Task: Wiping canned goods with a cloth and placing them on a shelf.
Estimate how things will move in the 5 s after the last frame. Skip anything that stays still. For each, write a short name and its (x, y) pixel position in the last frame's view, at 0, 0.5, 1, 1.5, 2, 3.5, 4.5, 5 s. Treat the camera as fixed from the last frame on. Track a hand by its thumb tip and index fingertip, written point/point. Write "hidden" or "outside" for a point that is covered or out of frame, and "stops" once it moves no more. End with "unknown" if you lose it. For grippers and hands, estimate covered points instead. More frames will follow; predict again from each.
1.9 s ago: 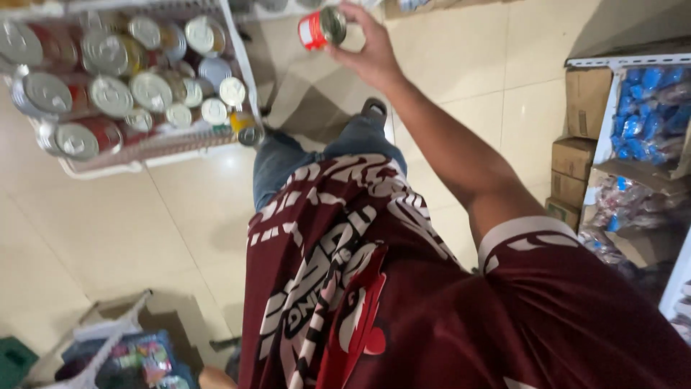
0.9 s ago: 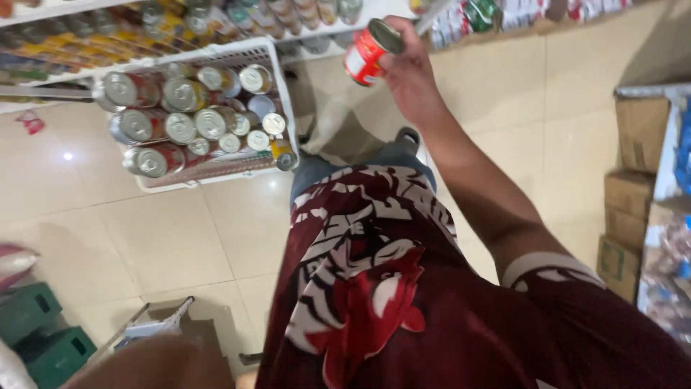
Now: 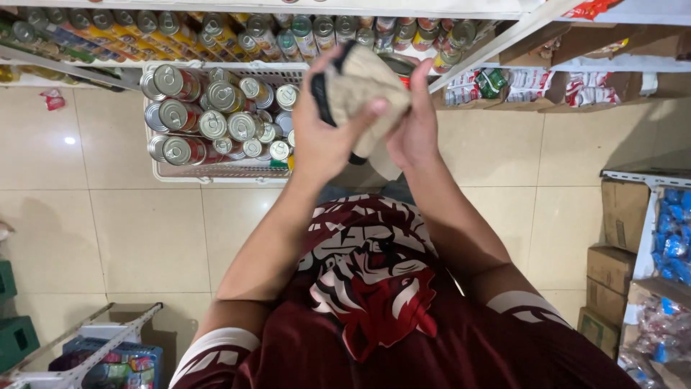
small red-labelled can: (397, 73) (401, 72) (390, 96) (387, 92) (395, 99) (383, 99) stops
beige cloth with black trim: (358, 99) (365, 100) (329, 89) (328, 88) (336, 91) (337, 85) (317, 85) (322, 85)
left hand: (386, 107)/(341, 49) (382, 103)/(340, 50) (351, 84)/(324, 57) (352, 86)/(303, 49) (363, 90)/(308, 57) (365, 90)/(304, 52) (349, 89)/(295, 53) (349, 89)/(292, 58)
right hand: (433, 66)/(360, 61) (439, 70)/(388, 59) (392, 77)/(406, 67) (424, 65)/(383, 50) (402, 72)/(390, 50) (412, 77)/(391, 51) (419, 78)/(387, 52) (414, 79)/(383, 51)

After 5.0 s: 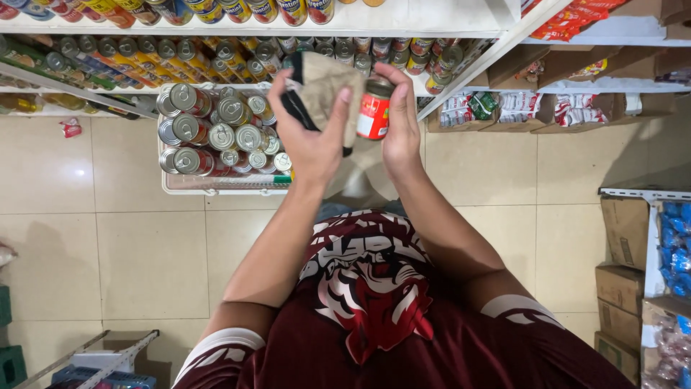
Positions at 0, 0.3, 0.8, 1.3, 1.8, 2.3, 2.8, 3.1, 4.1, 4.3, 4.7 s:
small red-labelled can: (375, 109) (380, 86) (383, 93) (391, 104) (373, 115) (367, 115) (368, 122) (383, 108) (390, 120) (388, 121) (383, 122)
beige cloth with black trim: (323, 95) (349, 119) (354, 119) (350, 113) (314, 101) (301, 106) (310, 106) (333, 119) (372, 131) (375, 114) (361, 127)
left hand: (347, 98)/(296, 71) (368, 124)/(320, 89) (377, 132)/(328, 95) (372, 125)/(324, 89) (337, 101)/(290, 73) (326, 102)/(278, 77) (334, 103)/(289, 81) (356, 120)/(309, 92) (371, 144)/(370, 103) (385, 126)/(375, 85) (370, 151)/(370, 103)
right hand: (404, 88)/(377, 66) (404, 83)/(387, 58) (415, 85)/(385, 84) (436, 92)/(383, 67) (396, 110)/(381, 70) (364, 122)/(373, 76) (396, 107)/(367, 84) (414, 96)/(384, 68) (356, 131)/(377, 95) (348, 143)/(369, 104) (352, 129)/(372, 99)

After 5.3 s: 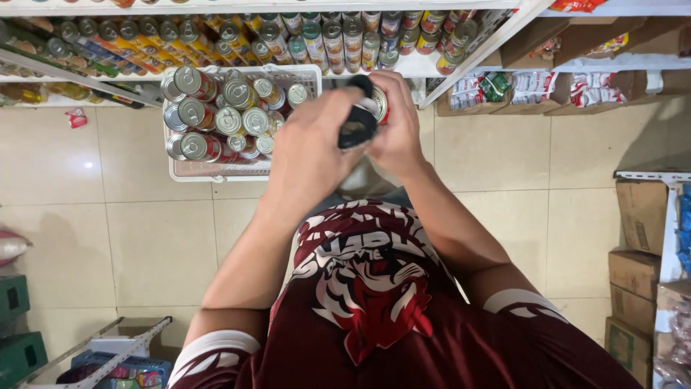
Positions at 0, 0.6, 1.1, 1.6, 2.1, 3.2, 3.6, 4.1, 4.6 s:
small red-labelled can: (377, 105) (383, 100) (371, 88) hidden hidden (404, 40) outside outside outside
beige cloth with black trim: (357, 117) (328, 103) (365, 128) (365, 127) (374, 110) (347, 135) (358, 116) (370, 117) (370, 119)
left hand: (362, 137)/(353, 91) (349, 110)/(309, 85) (363, 131)/(359, 113) (364, 135)/(360, 109) (372, 121)/(372, 93) (363, 137)/(335, 121) (376, 123)/(351, 107) (387, 124)/(369, 110) (385, 125)/(367, 110)
right hand: (338, 124)/(362, 80) (399, 65)/(371, 79) (387, 70)/(354, 95) (384, 74)/(348, 93) (401, 65)/(365, 88) (425, 34)/(416, 21) outside outside outside

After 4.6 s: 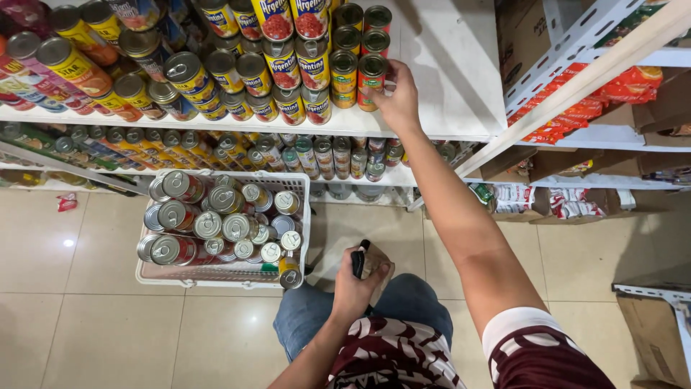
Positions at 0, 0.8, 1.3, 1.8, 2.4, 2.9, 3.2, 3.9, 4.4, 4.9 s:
small red-labelled can: (371, 75) (381, 98) hidden hidden hidden hidden hidden hidden hidden hidden
beige cloth with black trim: (369, 263) (352, 263) (279, 300) (231, 315) (202, 317) (204, 313) (206, 295) (336, 255) (363, 260) (376, 274)
short wide red-labelled can: (179, 185) (179, 185) (179, 185) (179, 185) (211, 198) (212, 180) (293, 221) (365, 257) (396, 266) (402, 277)
left hand: (384, 270)/(367, 253) (369, 265)/(349, 254) (293, 290)/(279, 286) (234, 310)/(234, 299) (203, 308)/(205, 306) (204, 304)/(207, 300) (208, 285)/(211, 278) (355, 262)/(319, 242) (376, 268)/(347, 251) (391, 282)/(366, 268)
right hand: (365, 92)/(385, 64) (376, 130)/(400, 110) (325, 245)/(328, 235) (273, 229)/(264, 216) (230, 207)/(202, 190) (207, 191)/(215, 173) (313, 209)/(303, 203) (382, 237)/(351, 235) (417, 243)/(382, 239) (417, 250)/(384, 247)

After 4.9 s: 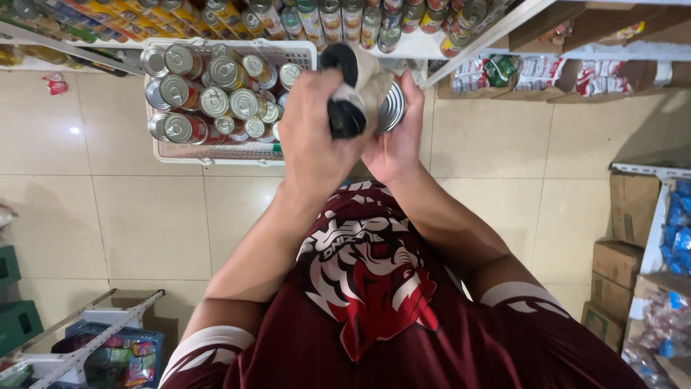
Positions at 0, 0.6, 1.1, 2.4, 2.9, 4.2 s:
beige cloth with black trim: (356, 89) (384, 114) (361, 111) (359, 101) (300, 70) (342, 68)
short wide red-labelled can: (390, 105) (404, 80) (385, 75) (391, 82) (378, 108) (394, 99)
left hand: (375, 105)/(342, 74) (400, 140)/(377, 92) (378, 130)/(345, 91) (374, 123)/(339, 96) (321, 68)/(284, 41) (370, 90)/(320, 54)
right hand: (411, 76)/(371, 72) (436, 61)/(386, 52) (416, 53)/(369, 47) (413, 79)/(375, 64) (407, 73)/(359, 61) (414, 64)/(378, 63)

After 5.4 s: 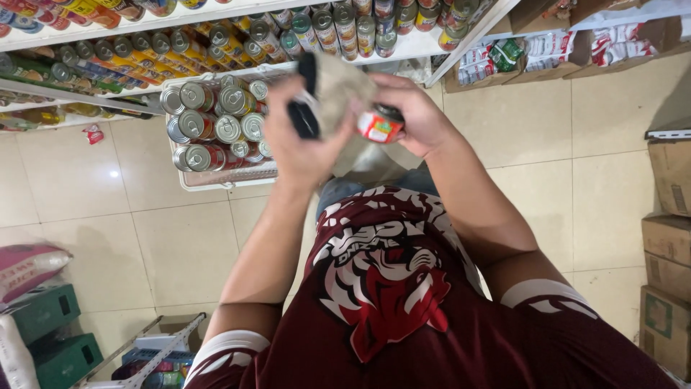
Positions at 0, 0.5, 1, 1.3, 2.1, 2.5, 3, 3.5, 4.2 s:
beige cloth with black trim: (329, 95) (358, 126) (359, 123) (300, 82) (307, 94) (325, 92) (324, 95) (339, 100) (369, 111)
short wide red-labelled can: (381, 122) (367, 102) (353, 81) (368, 94) (371, 101) (371, 73) (388, 95) (395, 92) (379, 77)
left hand: (356, 109)/(311, 81) (369, 133)/(333, 112) (375, 129)/(333, 111) (318, 77)/(288, 63) (331, 91)/(287, 78) (350, 98)/(305, 81) (339, 88)/(310, 67) (359, 101)/(321, 77) (386, 125)/(343, 99)
right hand: (370, 93)/(351, 90) (367, 82)/(355, 84) (365, 72)/(356, 76) (378, 75)/(360, 85) (376, 56)/(357, 85) (379, 63)/(363, 64) (396, 74)/(370, 54) (406, 57)/(376, 56) (396, 60)/(367, 54)

